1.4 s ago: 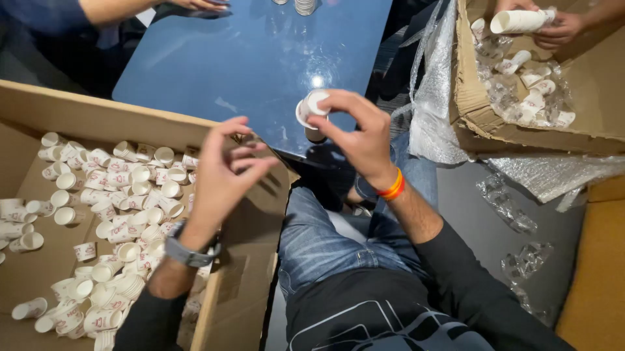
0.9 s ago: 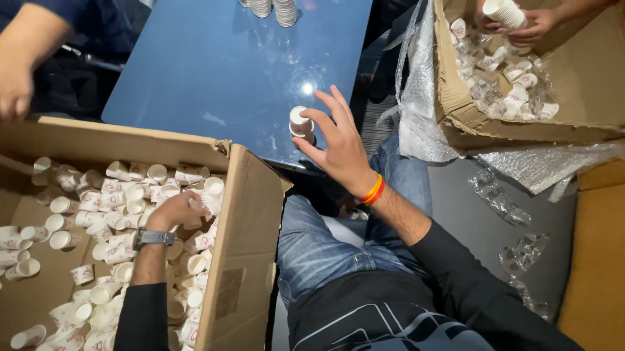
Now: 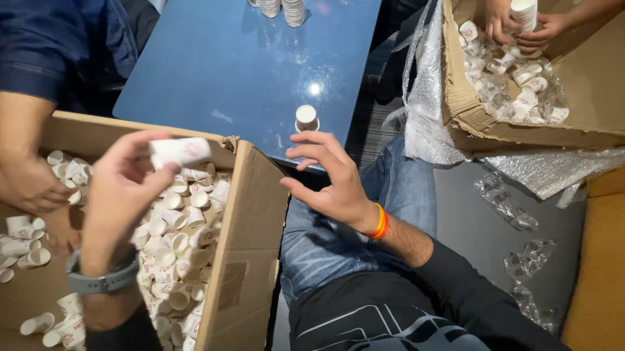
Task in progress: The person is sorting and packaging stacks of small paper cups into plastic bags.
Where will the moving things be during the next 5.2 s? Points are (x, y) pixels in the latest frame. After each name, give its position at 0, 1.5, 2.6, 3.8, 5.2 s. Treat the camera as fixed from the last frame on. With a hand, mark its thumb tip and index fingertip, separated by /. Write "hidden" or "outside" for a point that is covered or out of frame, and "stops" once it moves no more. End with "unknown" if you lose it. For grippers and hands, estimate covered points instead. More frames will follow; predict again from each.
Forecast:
few nested paper cups: (181, 152) (278, 142) (274, 149) (295, 118) (295, 103)
left hand: (175, 166)/(168, 135) (271, 165)/(261, 139) (271, 164)/(265, 140) (160, 182)/(156, 169) (190, 177)/(169, 165)
right hand: (285, 182)/(290, 153) (295, 143)/(295, 128) (303, 108)/(304, 79) (296, 137)/(301, 109) (325, 177)/(335, 145)

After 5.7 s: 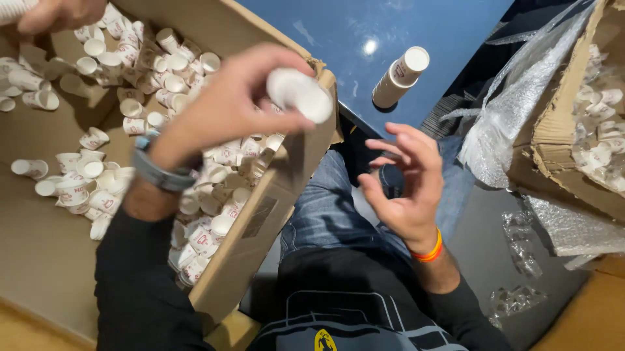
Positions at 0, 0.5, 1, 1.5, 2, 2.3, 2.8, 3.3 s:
few nested paper cups: (299, 95) (369, 156) (367, 136) (370, 128) (362, 133) (365, 132) (414, 62) (410, 40)
white paper cup: hidden hidden (447, 60) (419, 63) hidden hidden hidden hidden
left hand: (307, 129)/(309, 77) (367, 170)/(388, 139) (360, 159)/(373, 127) (356, 153)/(368, 113) (357, 155)/(367, 122) (358, 154)/(366, 114) (357, 167)/(368, 132) (344, 152)/(354, 124)
right hand: (370, 168)/(409, 130) (369, 172)/(383, 135) (427, 71)/(461, 40) (392, 148)/(441, 85) (406, 74)/(434, 34) (392, 115)/(442, 65) (410, 74)/(430, 48) (496, 267)/(543, 243)

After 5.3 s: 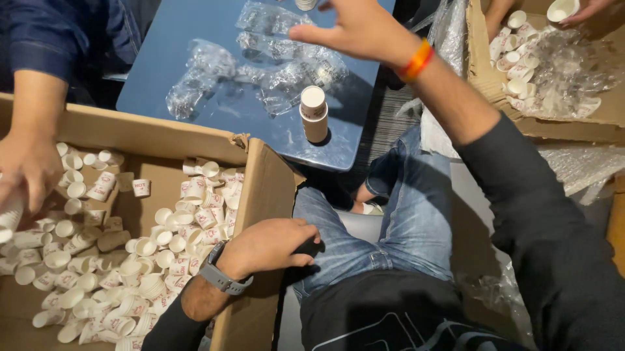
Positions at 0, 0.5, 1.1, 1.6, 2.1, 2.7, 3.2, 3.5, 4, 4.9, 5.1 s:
tall stack of paper cups: (314, 117) (305, 123) (332, 135) (332, 135) (332, 135) (332, 135) (332, 135) (332, 135) (332, 135) (320, 130) (343, 173)
clear plastic bag: (301, 80) (301, 80) (301, 80) (293, 80) (436, 99) (378, 214) (352, 131) (351, 115) (350, 110) (313, 115) (333, 173)
left hand: (310, 264)/(313, 241) (309, 249)/(310, 231) (263, 219)/(258, 206) (300, 222)/(295, 213) (333, 210)/(333, 189) (367, 145)/(370, 138) (314, 100)/(316, 89) (300, 94)/(295, 82) (299, 98)/(293, 88) (319, 120)/(310, 108) (319, 111)/(303, 101)
right hand: (305, 45)/(310, 3) (301, 144)/(307, 111) (347, 127)/(353, 81) (328, 64)/(334, 61) (477, 95)/(478, 95) (397, 183)/(382, 165) (381, 125)/(350, 106) (387, 94)/(352, 92) (360, 106)/(346, 99) (349, 124)/(345, 122) (355, 126)/(354, 119)

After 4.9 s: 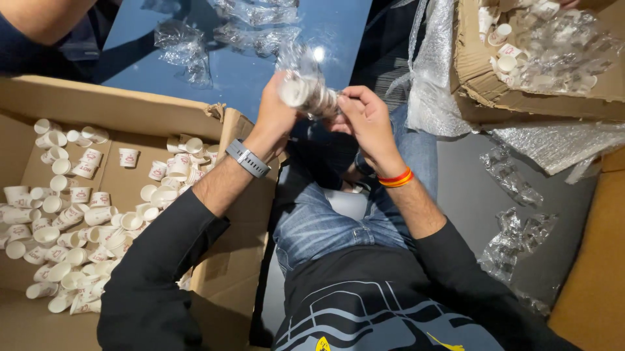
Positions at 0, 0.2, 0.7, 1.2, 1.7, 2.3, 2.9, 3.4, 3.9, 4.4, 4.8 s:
tall stack of paper cups: (309, 97) (323, 134) (313, 157) (324, 147) (317, 134) (305, 160) (332, 55) hidden hidden hidden hidden
clear plastic bag: (306, 86) (321, 144) (312, 156) (325, 143) (319, 135) (312, 153) (338, 47) hidden hidden hidden hidden
left hand: (313, 94)/(304, 80) (310, 79)/(294, 67) (328, 96)/(309, 91) (331, 96)/(327, 86) (349, 136)/(345, 100) (332, 104)/(337, 93) (282, 67)/(289, 70) (345, 111)/(343, 102) (347, 161)/(342, 142) (328, 164)/(323, 143) (147, 136)/(149, 132)
right hand: (343, 98)/(339, 96) (348, 98)/(347, 90) (341, 116)/(343, 100) (344, 127)/(373, 96) (360, 104)/(389, 84) (334, 115)/(343, 78) (332, 70)/(347, 29) unknown

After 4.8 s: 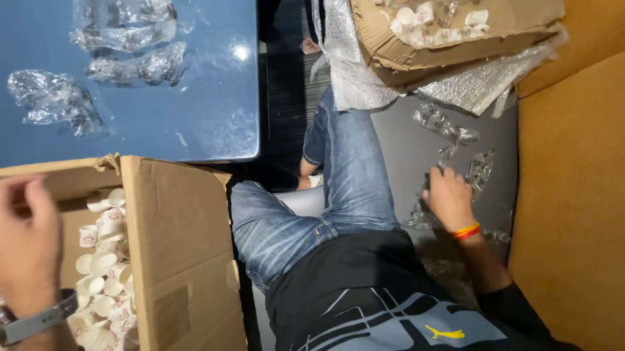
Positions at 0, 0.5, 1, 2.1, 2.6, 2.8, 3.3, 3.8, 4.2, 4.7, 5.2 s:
short stack of paper cups: hidden hidden hidden hidden hidden hidden (266, 205) (245, 110) (248, 103) (267, 124) (272, 133)
white paper cup with red print: hidden hidden hidden hidden hidden hidden (219, 171) (202, 109) (193, 101) (210, 106) (197, 78)
left hand: (36, 189)/(39, 184) (139, 251)/(100, 245) (127, 254)/(111, 227) (87, 238)/(70, 248) (103, 243)/(99, 233) (17, 266)/outside (253, 206)/(253, 182) (229, 119)/(216, 97) (225, 113)/(203, 85) (215, 107)/(196, 82) (222, 84)/(191, 70)
right hand: (425, 193)/(434, 173) (318, 217)/(316, 205) (315, 203)/(314, 198) (316, 203)/(315, 199) (317, 203)/(315, 199) (315, 204)/(315, 200) (309, 168)/(281, 146) (245, 119)/(243, 90) (237, 116)/(238, 89) (258, 141)/(261, 111) (263, 154)/(264, 123)

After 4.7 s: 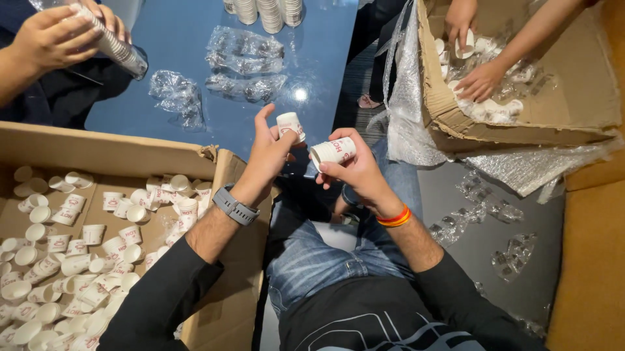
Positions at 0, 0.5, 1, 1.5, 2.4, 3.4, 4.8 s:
short stack of paper cups: (333, 153) (336, 162) (336, 168) (335, 150) (225, 73) (238, 71) (255, 75)
white paper cup with red print: (290, 128) (286, 104) (292, 125) (269, 134) stops
white paper cup: hidden hidden hidden hidden hidden (280, 114) (287, 127)
left hand: (291, 130)/(280, 106) (301, 112)/(279, 97) (296, 135)/(289, 111) (333, 139)/(341, 133) (218, 72)/(227, 65) (231, 71)/(228, 61) (248, 81)/(244, 68)
right hand: (322, 166)/(330, 141) (324, 178)/(330, 152) (324, 185)/(329, 159) (333, 159)/(338, 128) (285, 120)/(291, 106) (285, 124)/(288, 104) (285, 142)/(287, 122)

